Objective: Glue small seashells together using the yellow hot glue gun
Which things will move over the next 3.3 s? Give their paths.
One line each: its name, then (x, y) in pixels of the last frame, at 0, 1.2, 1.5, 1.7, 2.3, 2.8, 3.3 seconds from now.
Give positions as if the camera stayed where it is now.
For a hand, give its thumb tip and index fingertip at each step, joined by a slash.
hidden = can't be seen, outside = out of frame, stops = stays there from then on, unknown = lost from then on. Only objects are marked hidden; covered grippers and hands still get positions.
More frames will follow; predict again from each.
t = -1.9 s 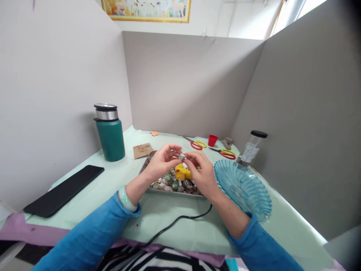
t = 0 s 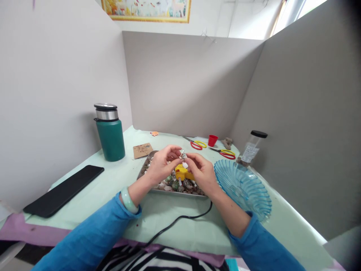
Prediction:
small speckled seashell cluster: (183, 156) (184, 155) (185, 156) (186, 157) (239, 161) (240, 160) hidden
left hand: (182, 160)/(181, 151) (180, 158)/(182, 158) stops
right hand: (187, 159)/(184, 157) (188, 158)/(189, 158) (190, 158)/(187, 158) (190, 158)/(187, 158) (240, 166)/(238, 167) (240, 165)/(240, 166) (91, 197)/(101, 185)

